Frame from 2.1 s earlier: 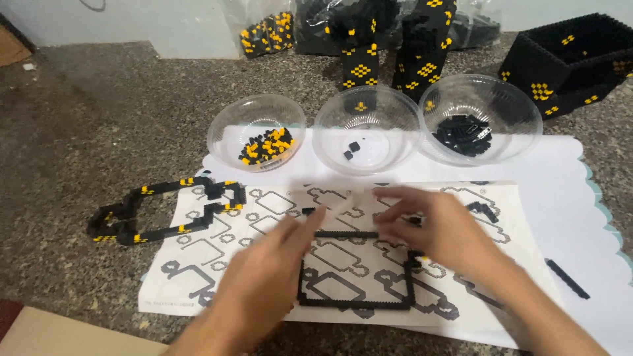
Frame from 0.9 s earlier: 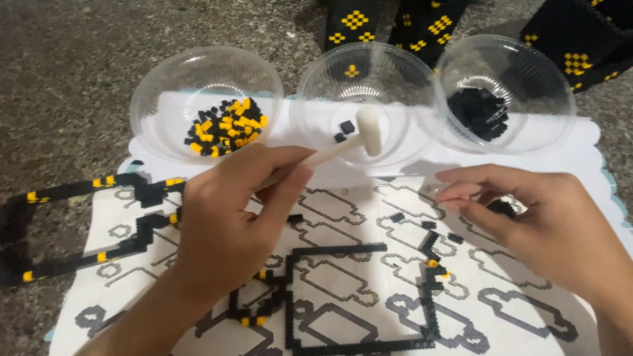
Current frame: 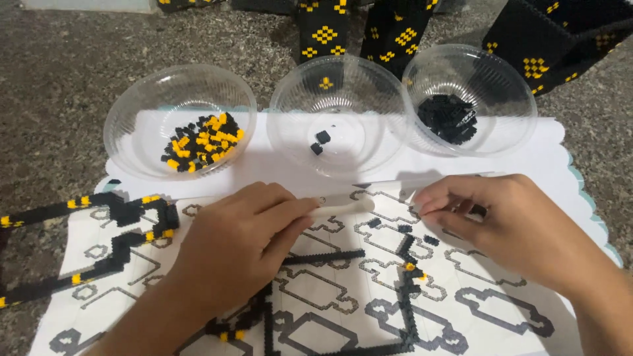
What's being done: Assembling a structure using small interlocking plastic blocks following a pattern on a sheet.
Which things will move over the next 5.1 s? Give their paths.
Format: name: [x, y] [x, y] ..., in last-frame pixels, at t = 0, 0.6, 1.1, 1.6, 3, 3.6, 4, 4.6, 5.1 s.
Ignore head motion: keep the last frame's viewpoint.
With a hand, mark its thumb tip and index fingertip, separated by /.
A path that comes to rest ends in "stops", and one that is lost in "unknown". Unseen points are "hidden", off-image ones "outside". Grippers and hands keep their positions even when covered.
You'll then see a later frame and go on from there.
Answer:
small white plastic mallet: [326, 210] [320, 210] [317, 210] [315, 219] hidden hidden [307, 227] [307, 227] [318, 223]
black rectangular block frame with small yellow-accented loop: [331, 305] [331, 305] [331, 305] [331, 305] [331, 305] [331, 305] [332, 311] [311, 310] [311, 310]
small black block: [431, 240] [431, 237] [434, 234] [429, 226] [398, 238] [415, 253] [417, 248] [419, 245] [407, 234]
short bent black block segment with yellow tip: [407, 250] [407, 250] [407, 250] [407, 250] [407, 250] [407, 250] [427, 255] hidden hidden
left hand: [307, 218]/[316, 203] [304, 218]/[310, 205] [295, 218]/[305, 201] [301, 226]/[311, 202] [344, 237]/[368, 228] [341, 239]/[349, 228] [327, 310]/[325, 317] [280, 206]/[295, 216] [311, 237]/[275, 212]
right hand: [429, 222]/[421, 217] [445, 241]/[430, 234] [449, 237]/[433, 233] [439, 230]/[430, 223] [416, 246]/[401, 209] [433, 255]/[416, 228] [432, 252]/[420, 240] [414, 258]/[394, 235] [429, 249]/[412, 259]

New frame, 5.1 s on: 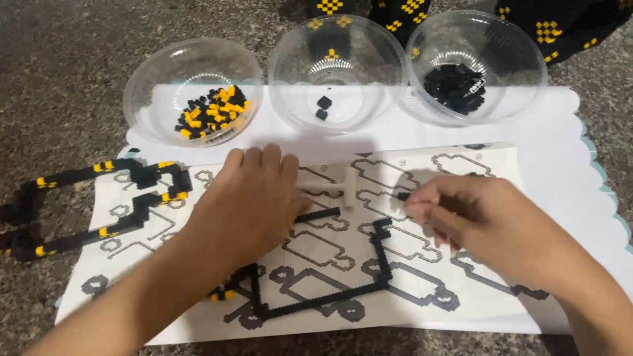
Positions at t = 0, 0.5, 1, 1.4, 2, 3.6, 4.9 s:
small white plastic mallet: [318, 187] [352, 224] [361, 240] [318, 180] [295, 195] stops
small black block: [404, 197] [412, 218] [411, 219] hidden hidden [406, 238] [399, 232]
left hand: [312, 201]/[278, 176] [347, 244]/[325, 243] [359, 253]/[328, 255] [308, 200]/[285, 180] [272, 182]/[278, 169] [346, 234]/[344, 219] [393, 245]/[385, 221]
right hand: [423, 211]/[407, 221] [404, 229]/[390, 211] [402, 228]/[397, 213] [399, 226]/[397, 224] [439, 236]/[430, 223] [453, 245]/[434, 239] [408, 237]/[408, 239]

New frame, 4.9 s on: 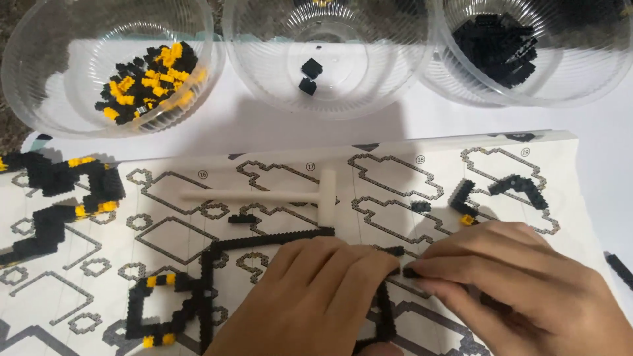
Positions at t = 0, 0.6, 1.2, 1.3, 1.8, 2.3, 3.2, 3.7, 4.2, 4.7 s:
left hand: [411, 348]/[392, 263] [405, 340]/[389, 276] [419, 339]/[392, 278] [420, 341]/[394, 280] [418, 337]/[408, 266] [420, 333]/[408, 272] [426, 339]/[405, 269] [423, 339]/[404, 268] [421, 345]/[405, 269] [298, 245]/[304, 195]
right hand: [424, 283]/[422, 282] [421, 285]/[435, 265] [426, 284]/[433, 269] [425, 284]/[433, 270] [426, 285]/[435, 271] [434, 279]/[448, 265] [428, 286]/[445, 264] [429, 286]/[448, 260] [433, 286]/[439, 263] [431, 294]/[431, 273]

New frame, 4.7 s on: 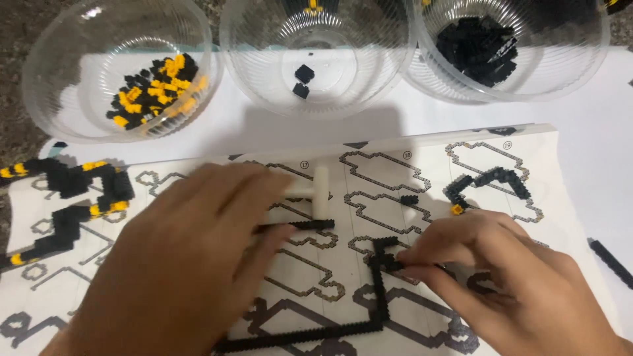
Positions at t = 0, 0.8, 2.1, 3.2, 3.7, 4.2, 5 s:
small white plastic mallet: [295, 191] [372, 278] [378, 281] [277, 215] [80, 234] [92, 235] [109, 236]
black rectangular block frame with small yellow-accented loop: [289, 282] [289, 282] [289, 282] [289, 282] [289, 282] [289, 282] [300, 265]
small black block: [394, 266] [393, 271] hidden [405, 269] [448, 268] [439, 256] [414, 260]
left hand: [294, 231]/[299, 186] [339, 301]/[360, 268] [365, 295]/[371, 277] [272, 264]/[302, 230] [67, 256]/[71, 225] [168, 273]/[160, 248] [391, 268]/[417, 237]
right hand: [420, 277]/[420, 258] [419, 278]/[431, 244] [418, 279]/[445, 246] [434, 275]/[429, 243] [457, 277]/[441, 265] [450, 273]/[439, 250] [435, 264]/[440, 249]

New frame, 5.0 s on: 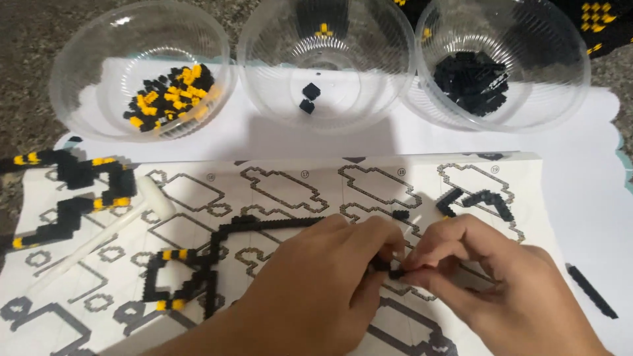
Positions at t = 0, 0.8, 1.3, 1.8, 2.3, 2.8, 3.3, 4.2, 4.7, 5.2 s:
black rectangular block frame with small yellow-accented loop: [289, 272] [285, 265] [282, 259] [279, 258] [284, 258] [280, 262] stops
small black block: [397, 274] [389, 275] [388, 275] [386, 272] stops
left hand: [372, 278]/[397, 251] [366, 265]/[388, 249] [369, 259]/[391, 249] [359, 267]/[383, 229] [363, 267]/[389, 242] [352, 271]/[389, 241] [357, 272]/[389, 242] [356, 272]/[387, 249] [358, 273]/[384, 250] [361, 275]/[384, 250]
right hand: [415, 278]/[421, 265] [398, 274]/[404, 253] [408, 283]/[417, 264] [384, 265]/[397, 242] [395, 277]/[405, 255] [403, 284]/[413, 263] [403, 284]/[413, 261] [404, 289]/[413, 261] [395, 290]/[395, 273] [414, 287]/[412, 261]

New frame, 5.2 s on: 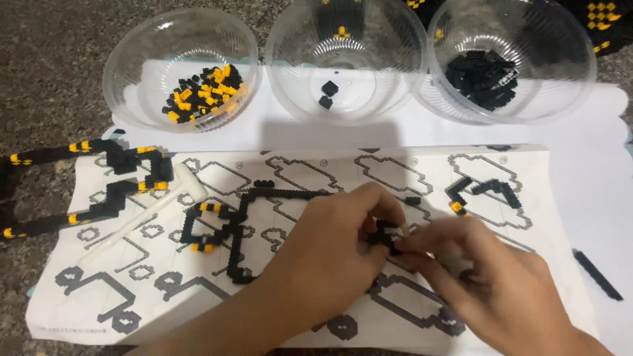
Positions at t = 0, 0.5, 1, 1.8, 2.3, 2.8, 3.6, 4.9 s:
small white plastic mallet: [145, 215] [145, 215] [145, 215] [145, 215] [150, 212] [359, 215] [339, 198] [285, 206]
black rectangular block frame with small yellow-accented loop: [299, 239] [296, 244] [295, 244] [295, 252] stops
left hand: [375, 249]/[395, 227] [390, 241]/[393, 225] [389, 242]/[394, 225] [257, 228]/[257, 192] [81, 288]/[92, 233] [298, 329]/[341, 256] [296, 300]/[330, 235] [206, 330]/[243, 256]
right hand: [424, 266]/[422, 242] [415, 256]/[434, 236] [411, 255]/[428, 239] [418, 260]/[427, 240] [411, 267]/[431, 247] [411, 271]/[430, 239] [412, 265]/[428, 244] [420, 258]/[420, 243]

